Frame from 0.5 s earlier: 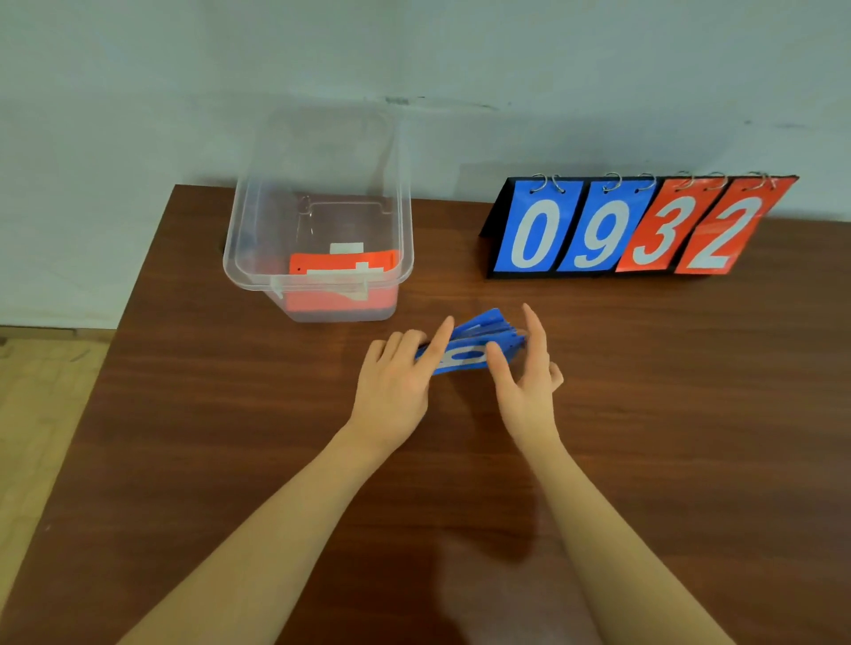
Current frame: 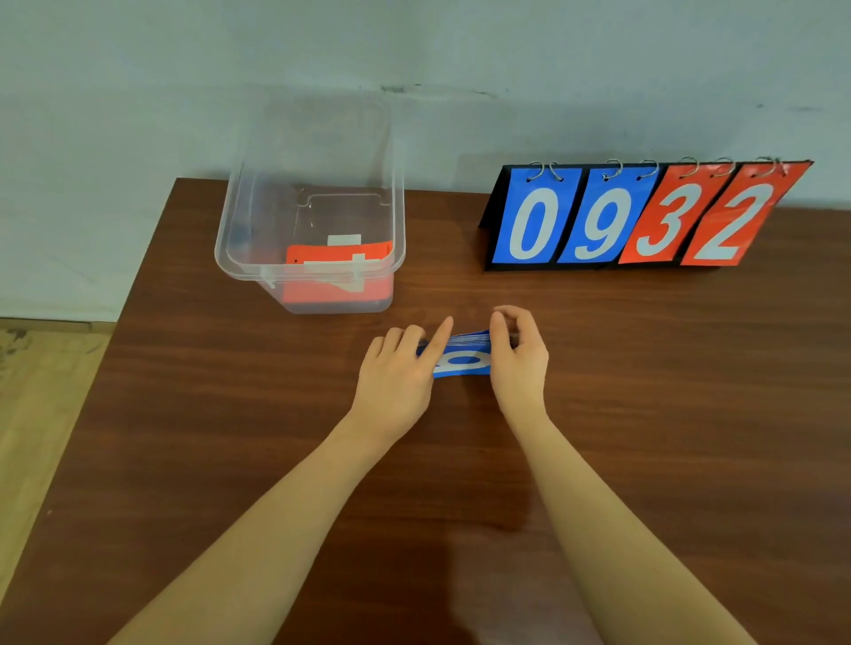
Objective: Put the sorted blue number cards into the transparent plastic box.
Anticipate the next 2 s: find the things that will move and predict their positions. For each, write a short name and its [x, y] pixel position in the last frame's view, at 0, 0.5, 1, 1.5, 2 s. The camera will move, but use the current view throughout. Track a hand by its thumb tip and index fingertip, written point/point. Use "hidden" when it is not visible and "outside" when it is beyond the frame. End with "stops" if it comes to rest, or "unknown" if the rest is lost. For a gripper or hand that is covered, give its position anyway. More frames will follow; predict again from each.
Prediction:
stack of blue number cards: [463, 355] [474, 276] [364, 161] [324, 155] [327, 205]
left hand: [423, 373]/[438, 320] [433, 292]/[426, 232] [338, 184]/[299, 119] [245, 171]/[230, 133] [243, 165]/[226, 121]
right hand: [497, 316]/[492, 310] [493, 291]/[544, 250] [383, 184]/[418, 117] [345, 137]/[303, 90] [333, 191]/[293, 169]

